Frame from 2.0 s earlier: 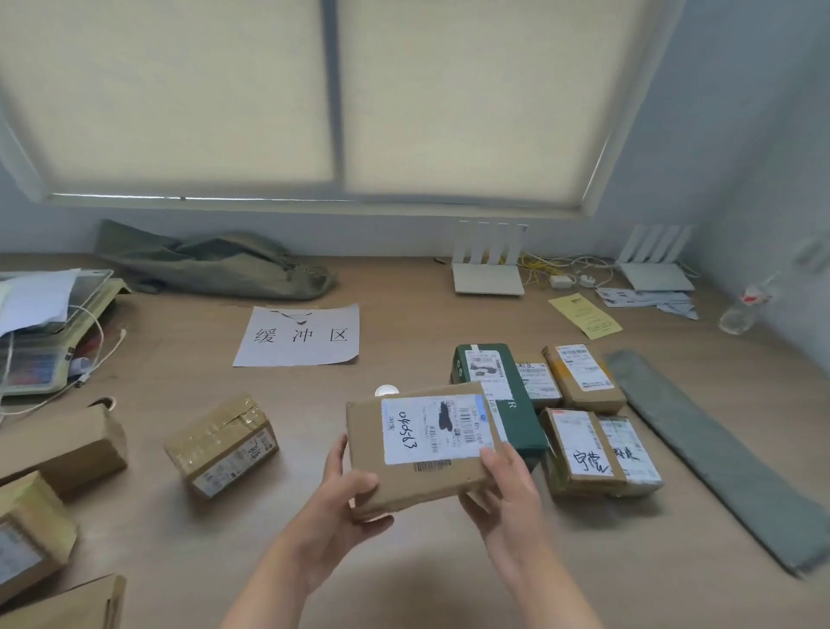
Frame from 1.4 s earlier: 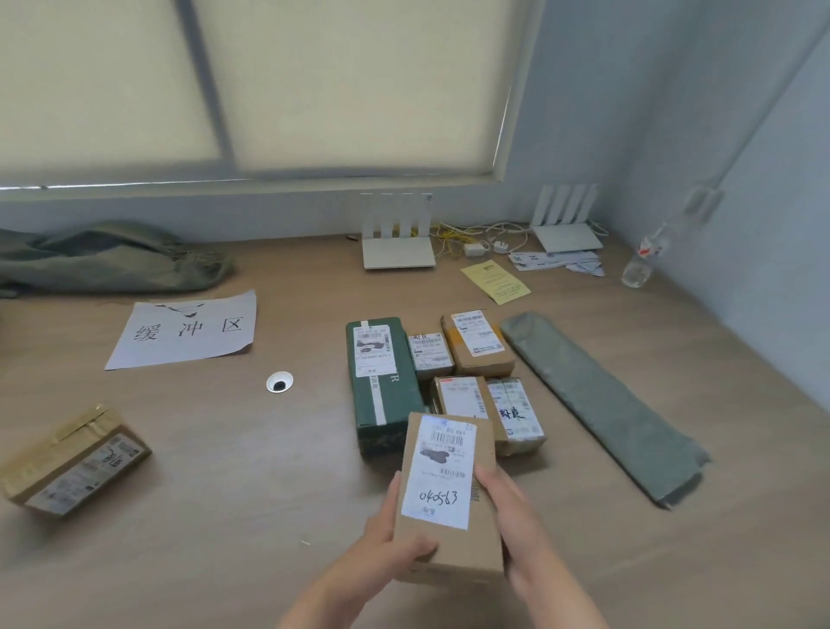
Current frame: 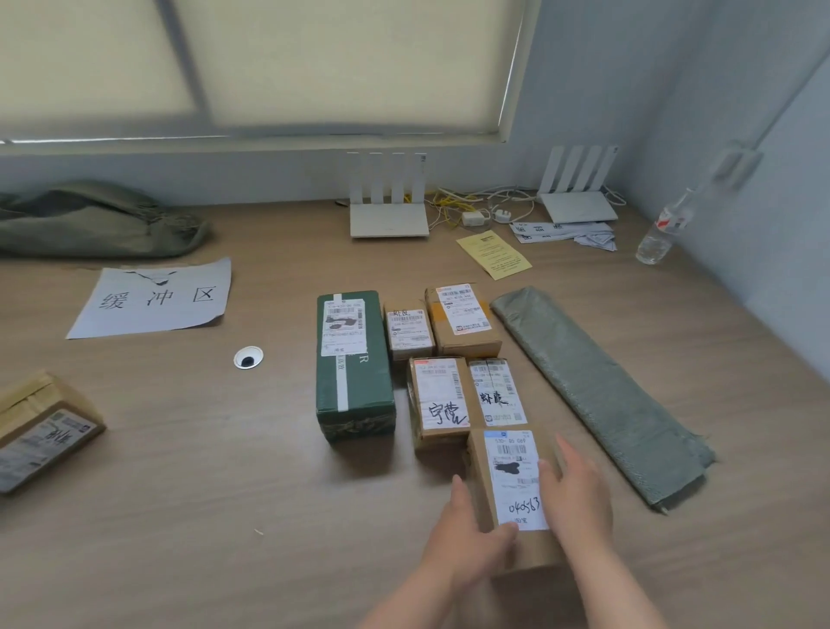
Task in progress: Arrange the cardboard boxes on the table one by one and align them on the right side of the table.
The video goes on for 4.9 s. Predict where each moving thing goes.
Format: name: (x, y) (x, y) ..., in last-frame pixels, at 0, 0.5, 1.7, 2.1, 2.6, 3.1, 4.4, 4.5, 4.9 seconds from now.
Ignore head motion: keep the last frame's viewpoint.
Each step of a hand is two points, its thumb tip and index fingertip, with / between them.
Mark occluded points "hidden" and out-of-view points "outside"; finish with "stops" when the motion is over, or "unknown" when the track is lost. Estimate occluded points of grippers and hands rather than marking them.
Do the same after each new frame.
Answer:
small taped cardboard box: (41, 431) (41, 431) (39, 429) (48, 467) (206, 476) (381, 519) (442, 490) stops
left hand: (512, 521)/(452, 473) (242, 478)/(233, 441) outside outside (161, 486)/(123, 432) (361, 546)/(354, 481) (298, 533)/(289, 492) (248, 532)/(241, 492) outside
right hand: (543, 467)/(557, 440) (264, 454)/(271, 423) (8, 433)/(24, 403) (22, 459)/(62, 428) (195, 498)/(200, 503) (398, 538)/(382, 541) (356, 545)/(364, 549) (306, 538)/(317, 534) (18, 542)/(54, 527)

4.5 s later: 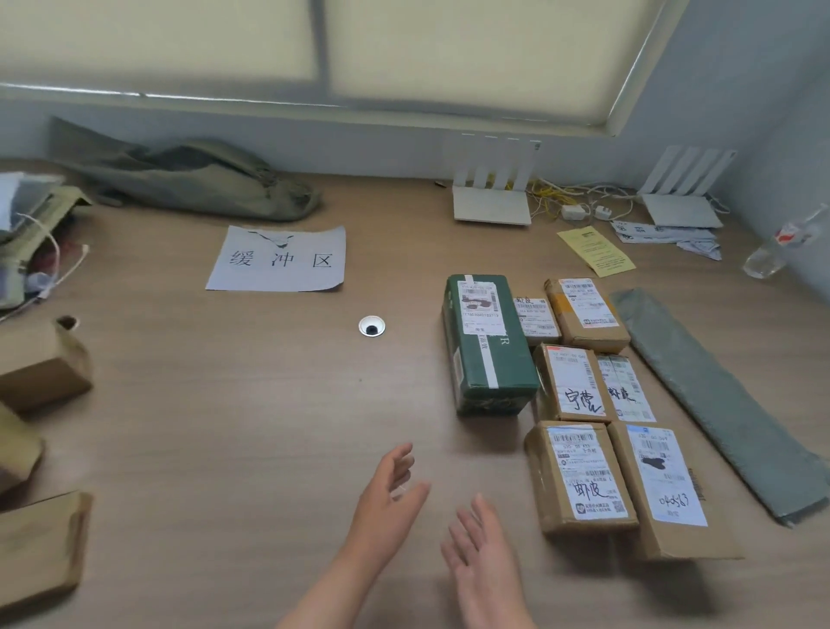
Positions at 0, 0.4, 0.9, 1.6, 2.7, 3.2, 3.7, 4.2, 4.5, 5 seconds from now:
flat cardboard box: (39, 550) (39, 550) (39, 550) (125, 559) (372, 486) (453, 501) (492, 493) (501, 483) (508, 487) (471, 463)
left hand: (426, 488)/(416, 451) (190, 487)/(181, 451) outside outside (297, 523)/(293, 492) (432, 548)/(417, 480) (477, 533)/(457, 487) (485, 514)/(467, 475) (465, 511)/(444, 477) (276, 486)/(267, 454)
right hand: (472, 500)/(468, 498) (245, 467)/(258, 459) (4, 523)/(69, 503) (123, 523)/(125, 538) (416, 464)/(449, 449) (470, 535)/(465, 507) (515, 547)/(522, 545) (524, 541)/(544, 552) (497, 537)/(491, 549) (329, 475)/(340, 466)

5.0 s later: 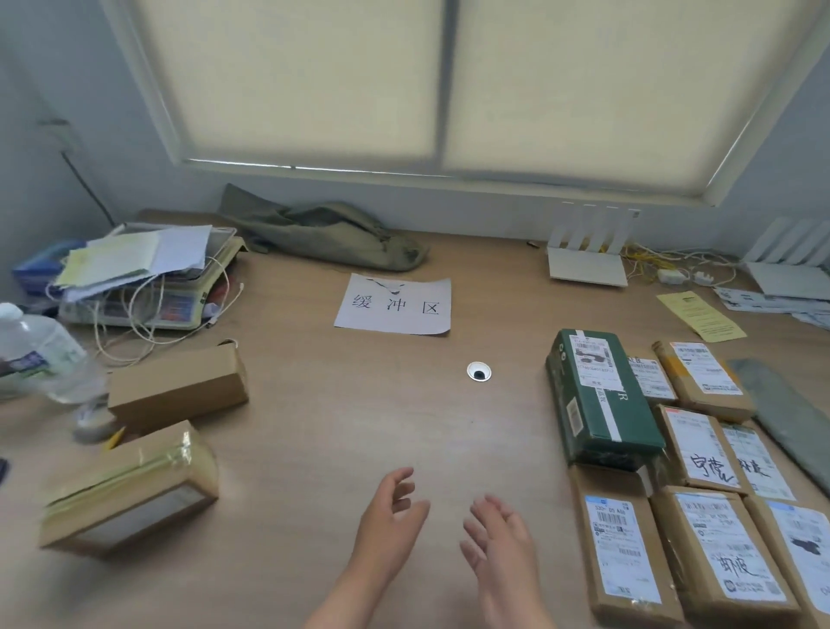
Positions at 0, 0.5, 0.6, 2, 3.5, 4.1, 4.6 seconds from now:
cardboard box with yellowish tape: (130, 490) (130, 490) (130, 490) (274, 438) (506, 463) (520, 400) (526, 383)
left hand: (424, 507)/(416, 476) (181, 442)/(173, 417) (114, 443)/(112, 418) (162, 420)/(161, 397) (499, 483)/(489, 435) (523, 410)/(514, 367) (527, 391)/(514, 355)
right hand: (475, 503)/(480, 498) (230, 437)/(253, 419) (190, 434)/(216, 415) (235, 382)/(258, 358) (508, 487)/(527, 482) (534, 410)/(532, 420) (539, 391)/(533, 401)

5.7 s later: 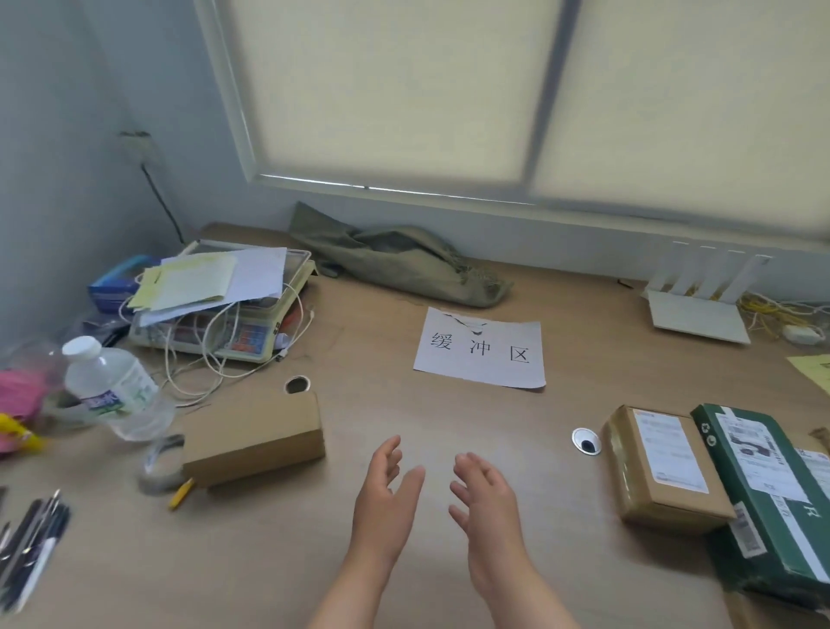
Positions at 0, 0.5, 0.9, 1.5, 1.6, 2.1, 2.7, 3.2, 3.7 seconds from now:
long cardboard box with printed text: (253, 437) (253, 437) (284, 439) (359, 486) (379, 492) (468, 522) (506, 531) (611, 586) outside
left hand: (419, 470)/(404, 438) (196, 455)/(184, 428) (191, 462)/(176, 445) (256, 488)/(267, 504) (288, 493)/(292, 512) (388, 550)/(403, 522) (499, 546)/(464, 497) outside/(657, 555) outside
right hand: (458, 459)/(461, 455) (278, 410)/(315, 398) (284, 420)/(319, 415) (394, 467)/(403, 501) (420, 486)/(425, 504) (584, 539)/(559, 546) (629, 618)/(624, 592) outside outside

